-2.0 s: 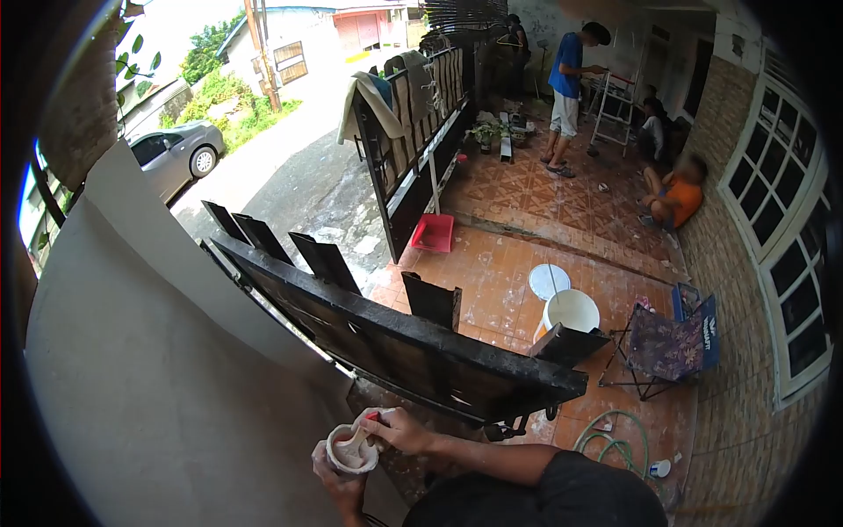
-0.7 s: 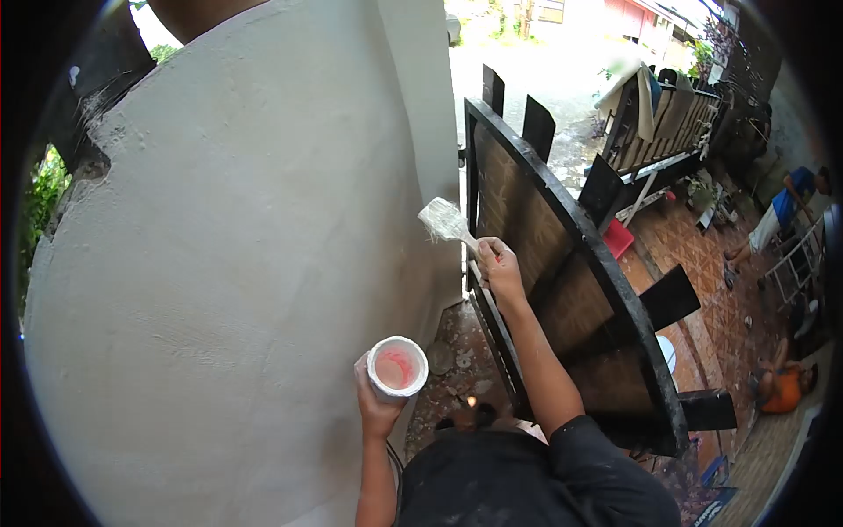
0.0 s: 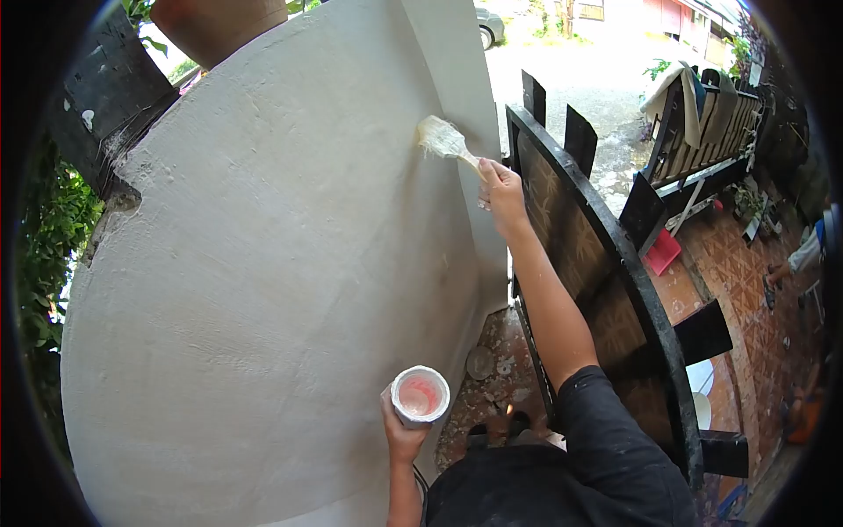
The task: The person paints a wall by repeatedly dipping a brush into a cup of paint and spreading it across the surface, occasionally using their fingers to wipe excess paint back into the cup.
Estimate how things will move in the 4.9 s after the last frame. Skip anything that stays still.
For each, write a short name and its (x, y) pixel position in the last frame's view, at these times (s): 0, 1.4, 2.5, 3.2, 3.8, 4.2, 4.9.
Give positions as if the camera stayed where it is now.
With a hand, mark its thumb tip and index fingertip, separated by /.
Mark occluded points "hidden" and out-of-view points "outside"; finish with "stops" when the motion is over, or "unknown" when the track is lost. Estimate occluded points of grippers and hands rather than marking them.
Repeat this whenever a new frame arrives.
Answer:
small white paint cup: (419, 397) (440, 405) (439, 446) (446, 447) (439, 437) (442, 432) (457, 336)
wooden-handled paintbrush: (453, 146) (456, 242) (439, 165) (383, 26) outside (428, 107) (505, 327)
left hand: (433, 415)/(398, 384) (457, 425)/(420, 392) (466, 462)/(414, 431) (470, 466)/(416, 430) (465, 458)/(409, 425) (466, 454)/(410, 418) (470, 360)/(428, 321)
right hand: (478, 164)/(468, 173) (474, 242)/(475, 261) (459, 160)/(467, 172) (425, 50)/(418, 44) (417, 21)/(417, 23) (469, 113)/(468, 112) (537, 328)/(524, 316)

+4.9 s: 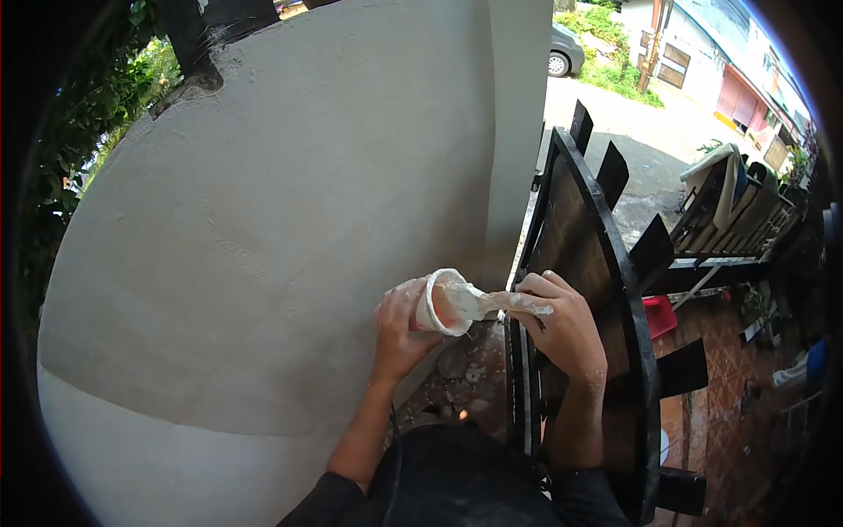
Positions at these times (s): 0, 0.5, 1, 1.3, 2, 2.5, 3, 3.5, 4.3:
small white paint cup: (443, 303) (462, 320) (438, 292) (422, 304) (411, 306) (438, 306) (425, 309) (422, 307) (399, 307)
wooden-handled paintbrush: (487, 302) (490, 308) (494, 268) (528, 142) (480, 54) (490, 44) (488, 89) outside (510, 168)
left hand: (447, 330)/(422, 280) (454, 340)/(452, 292) (436, 320)/(418, 276) (420, 331)/(405, 285) (421, 332)/(398, 288) (449, 331)/(424, 286) (436, 333)/(412, 292) (435, 331)/(414, 288) (413, 330)/(392, 289)
right hand: (515, 313)/(507, 298) (491, 325)/(488, 312) (519, 294)/(519, 277) (551, 179)/(540, 168) (506, 84)/(503, 76) (528, 55)/(525, 48) (529, 103)/(524, 99) (515, 4)/outside (521, 183)/(523, 179)

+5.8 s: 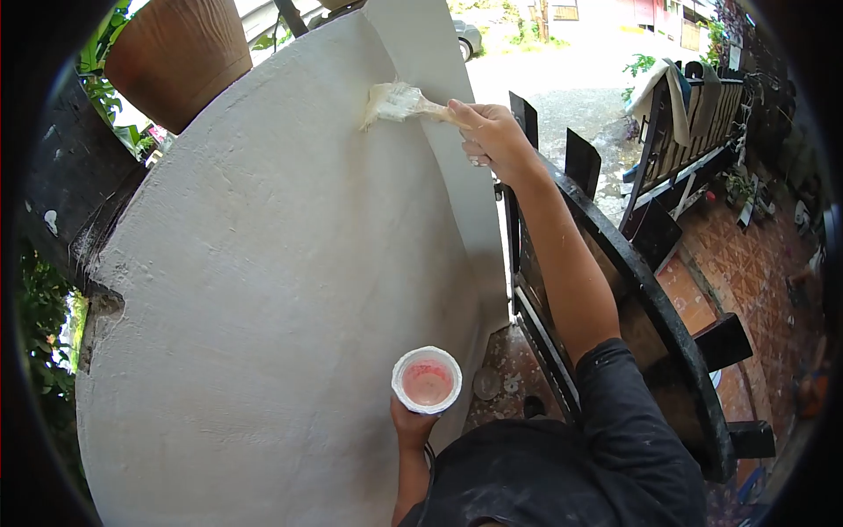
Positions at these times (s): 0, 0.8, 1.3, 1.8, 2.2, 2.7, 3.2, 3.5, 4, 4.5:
small white paint cup: (427, 381) (430, 372) (436, 363) (459, 362) (460, 376) (475, 354) (481, 355) (477, 342) (457, 339) (429, 380)
wooden-handled paintbrush: (411, 104) (494, 326) (484, 360) (485, 358) (474, 368) (492, 353) (513, 353) (512, 342) (509, 332) (465, 192)
left hand: (451, 396)/(415, 367) (445, 396)/(408, 352) (450, 383)/(410, 346) (462, 376)/(448, 337) (464, 384)/(464, 346) (473, 361)/(476, 327) (479, 357)/(482, 329) (470, 344)/(476, 319) (468, 346)/(449, 322) (449, 386)/(421, 364)
right hand: (452, 111)/(442, 130) (538, 335)/(522, 313) (522, 378)/(507, 351) (486, 368)/(475, 353) (487, 377)/(467, 367) (508, 362)/(495, 351) (538, 349)/(527, 345) (531, 352)/(525, 338) (549, 341)/(529, 344) (493, 215)/(482, 205)

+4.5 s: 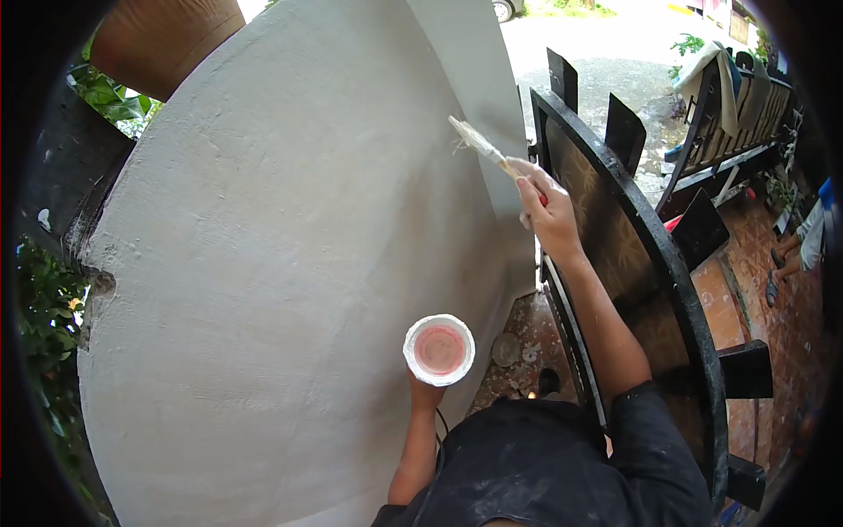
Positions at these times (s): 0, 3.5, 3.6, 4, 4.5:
small white paint cup: (439, 350) hidden (431, 381) (421, 421) (386, 479)
wooden-handled paintbrush: (491, 153) (485, 138) (483, 126) (380, 127) (428, 398)
right hand: (521, 181)/(510, 169) (505, 143)/(500, 132) (505, 133)/(498, 122) (423, 146)/(415, 128) (462, 393)/(438, 382)

